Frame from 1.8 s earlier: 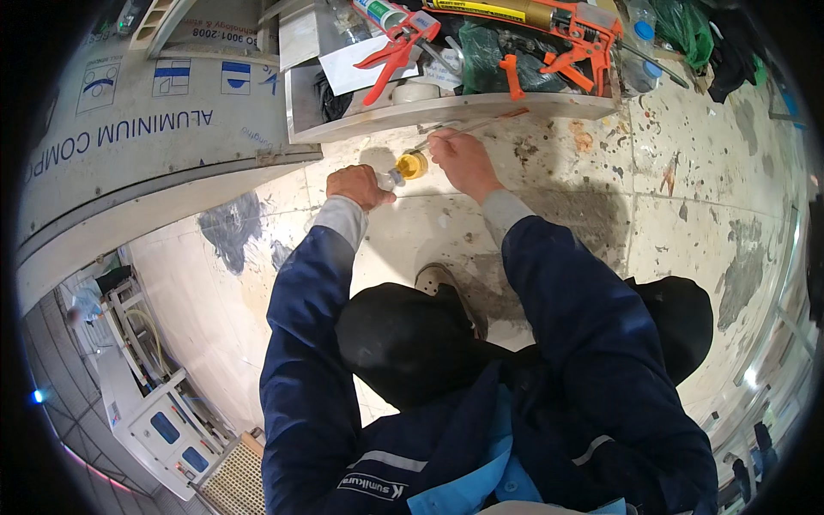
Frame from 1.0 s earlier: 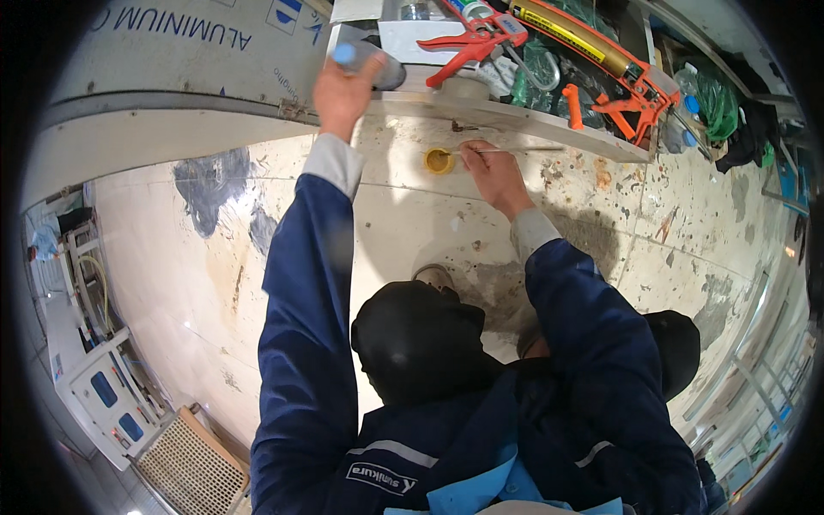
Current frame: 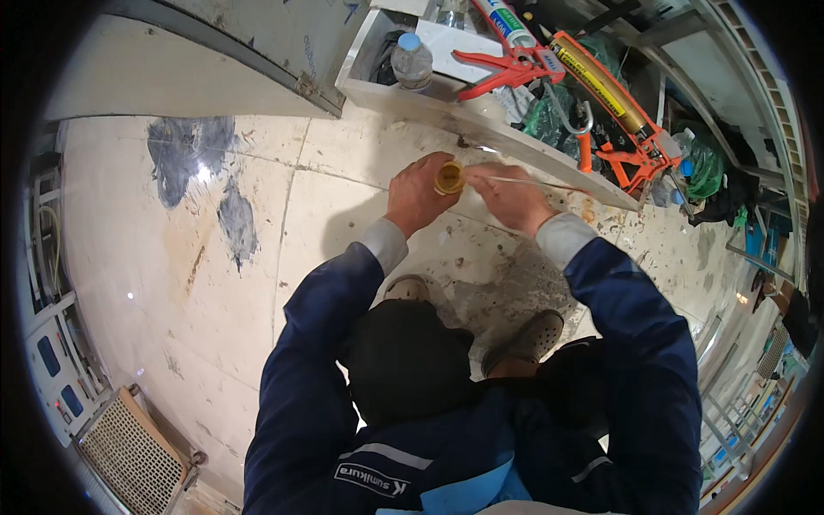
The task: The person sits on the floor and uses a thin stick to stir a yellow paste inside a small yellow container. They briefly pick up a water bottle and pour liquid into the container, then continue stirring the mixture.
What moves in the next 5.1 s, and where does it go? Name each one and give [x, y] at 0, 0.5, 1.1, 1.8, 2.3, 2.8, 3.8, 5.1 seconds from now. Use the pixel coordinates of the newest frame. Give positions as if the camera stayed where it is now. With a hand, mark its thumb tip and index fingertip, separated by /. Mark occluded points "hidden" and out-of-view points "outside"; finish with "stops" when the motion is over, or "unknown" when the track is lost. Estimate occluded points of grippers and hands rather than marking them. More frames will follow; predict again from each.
small yellow paste container: [448, 178] [595, 114] [628, 134] [624, 137] [607, 134] [601, 141] [563, 143] [459, 187]
thin stirring stick with orange-stained end: [514, 182] [704, 197] [715, 247] [718, 224] [703, 193] [698, 183] [675, 174] [493, 218]
left hand: [459, 190]/[451, 157] [589, 136]/[606, 91] [626, 157]/[642, 106] [627, 167]/[637, 105] [606, 162]/[617, 107] [592, 161]/[610, 112] [565, 170]/[571, 119] [460, 205]/[459, 170]
right hand: [470, 176]/[464, 169] [647, 147]/[632, 134] [674, 178]/[661, 158] [676, 164]/[654, 144] [656, 152]/[634, 148] [641, 159]/[622, 154] [615, 156]/[595, 155] [475, 196]/[463, 199]

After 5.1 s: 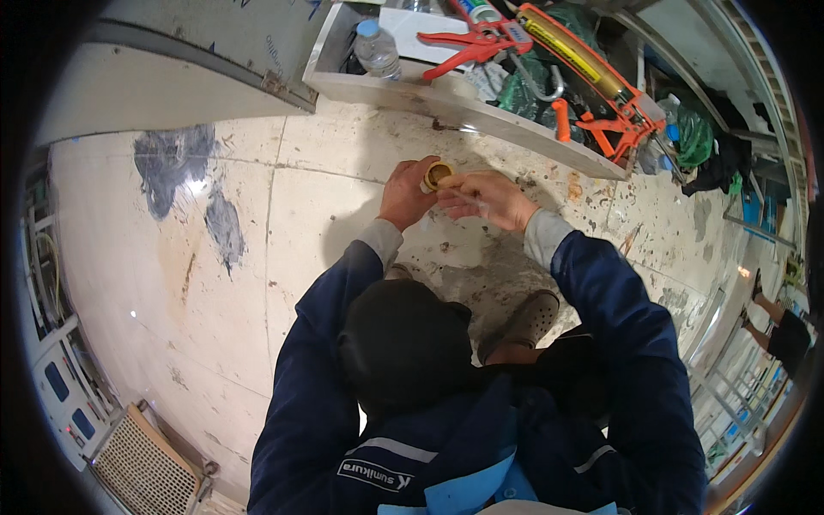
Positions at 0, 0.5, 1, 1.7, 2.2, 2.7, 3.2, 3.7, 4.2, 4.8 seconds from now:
small yellow paste container: [438, 175] [437, 185] [440, 186] [442, 190] [438, 186] [442, 192] [442, 190] [438, 185] [436, 187] [446, 184]
thin stirring stick with orange-stained end: [474, 202] [475, 256] [513, 163] [519, 195] [511, 191] [503, 147] [518, 183] [518, 189] [511, 184] [522, 176]
left hand: [441, 194]/[437, 158] [441, 198]/[436, 170] [452, 198]/[441, 167] [446, 207]/[441, 174] [444, 204]/[439, 172] [449, 205]/[437, 173] [449, 203]/[441, 175] [448, 199]/[436, 169] [447, 200]/[434, 168] [443, 197]/[447, 167]
right hand: [453, 181]/[442, 186] [439, 205]/[442, 216] [456, 180]/[456, 176] [457, 201]/[463, 195] [453, 198]/[457, 192] [452, 186]/[457, 179] [461, 189]/[463, 187] [452, 186]/[454, 179] [451, 194]/[452, 188] [467, 188]/[466, 184]

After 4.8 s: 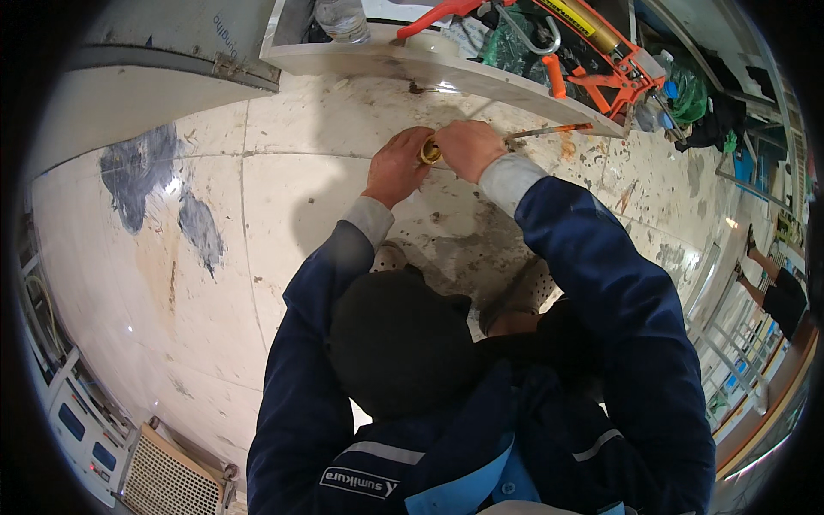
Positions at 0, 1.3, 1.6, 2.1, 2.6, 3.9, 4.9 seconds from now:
thin stirring stick with orange-stained end: [512, 136] [507, 158] [505, 168] [510, 143] [507, 145] [507, 137] [515, 149]

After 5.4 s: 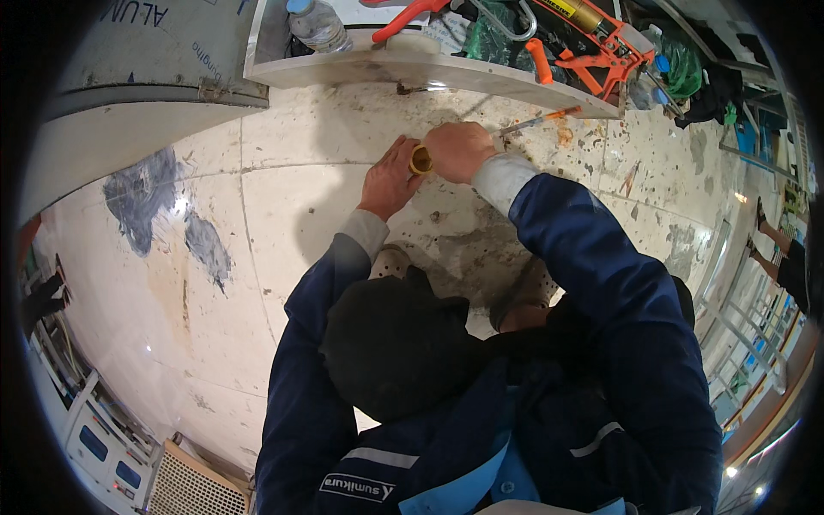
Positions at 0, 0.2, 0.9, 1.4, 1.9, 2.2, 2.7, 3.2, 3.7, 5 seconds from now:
small yellow paste container: [421, 160] [421, 159] [422, 165] [436, 141] [441, 121] [466, 89] [503, 55] [526, 57] [502, 63] [483, 68]
thin stirring stick with orange-stained end: [505, 130] [503, 135] [501, 122] [473, 145] [509, 111] [644, 76] [694, 64] [712, 75] [697, 99] [659, 73]
left hand: [423, 175]/[414, 141] [423, 174]/[414, 141] [438, 179]/[421, 142] [453, 166]/[437, 122] [464, 148]/[447, 101] [489, 122]/[474, 61] [530, 90]/[508, 34] [542, 82]/[529, 31] [534, 89]/[512, 37] [515, 91]/[492, 44]
right hand: [444, 157]/[445, 155] [444, 160]/[446, 157] [445, 162]/[446, 158] [485, 157]/[473, 151] [481, 112]/[466, 109] [547, 81]/[529, 81] [594, 57]/[572, 56] [614, 61]/[596, 62] [592, 72]/[568, 67] [559, 65]/[541, 60]

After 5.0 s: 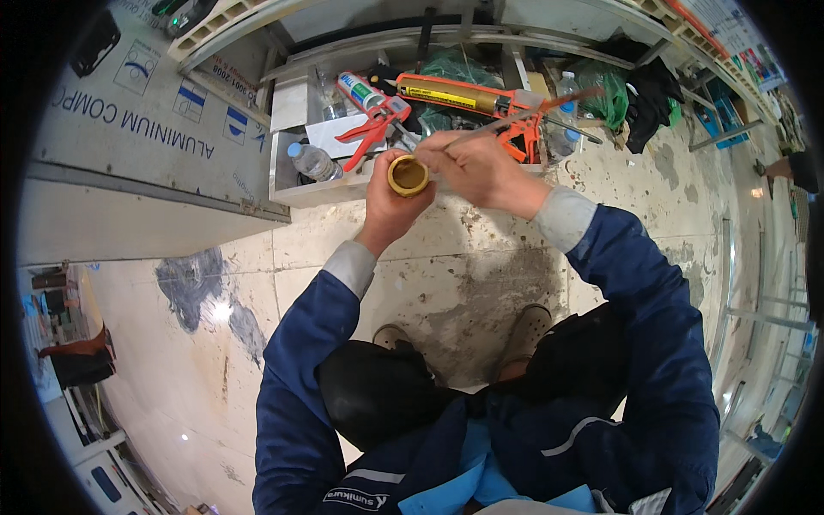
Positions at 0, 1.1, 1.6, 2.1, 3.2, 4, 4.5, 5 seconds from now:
small yellow paste container: [408, 175] [397, 182] [394, 180] [393, 178] [410, 230] stops
thin stirring stick with orange-stained end: [505, 122] [486, 112] [495, 115] [499, 144] [470, 205] [448, 222] [445, 212] [450, 223]
left hand: [433, 184]/[410, 156] [422, 189]/[396, 161] [418, 189]/[393, 162] [418, 193]/[399, 160] [424, 243]/[411, 214] [420, 250]/[408, 224] [421, 250]/[398, 220] [327, 166]/[293, 163]
right hand: [422, 159]/[422, 159] [418, 146]/[413, 164] [422, 156]/[420, 166] [415, 171]/[417, 176] [427, 224]/[425, 226] [425, 234]/[419, 232] [417, 223]/[418, 223] [423, 234]/[423, 232]

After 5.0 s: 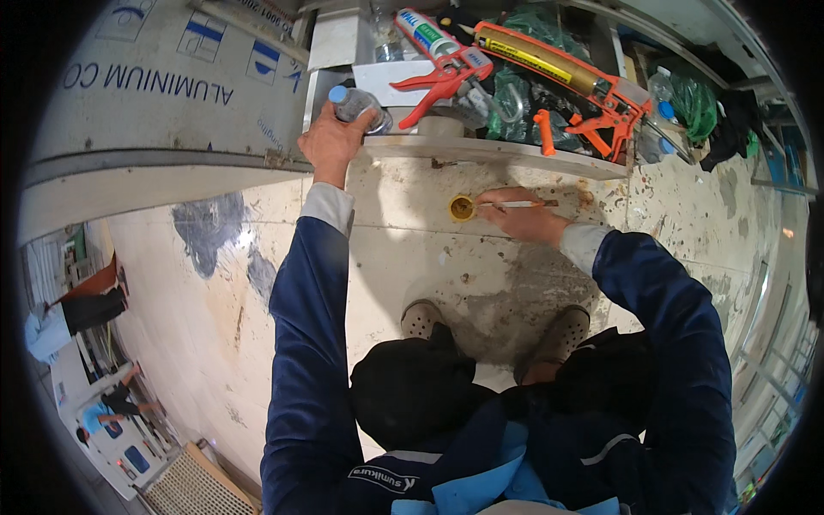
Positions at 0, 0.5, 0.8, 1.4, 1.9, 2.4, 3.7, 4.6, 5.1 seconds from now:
clear water bottle with blue cap: [359, 108] [248, 124] [401, 219] [410, 253] [406, 247] [399, 245] [305, 170] [356, 113] [356, 113]
thin stirring stick with orange-stained end: [511, 203] [511, 198] [508, 182] [502, 180] [496, 177] [490, 175] [508, 174] [519, 197] [520, 169]
left hand: [375, 115]/[333, 106] [224, 138]/[230, 112] [404, 211]/[398, 197] [441, 241]/[413, 242] [439, 228]/[409, 234] [428, 227]/[402, 232] [303, 167]/[285, 149] [474, 228]/[461, 195] [476, 218]/[461, 182]
right hand: [480, 212]/[478, 207] [480, 210]/[481, 204] [479, 196]/[480, 197] [481, 196]/[480, 200] [476, 196]/[475, 194] [476, 190]/[476, 196] [481, 191]/[481, 193] [481, 205]/[479, 203] [484, 192]/[485, 187]

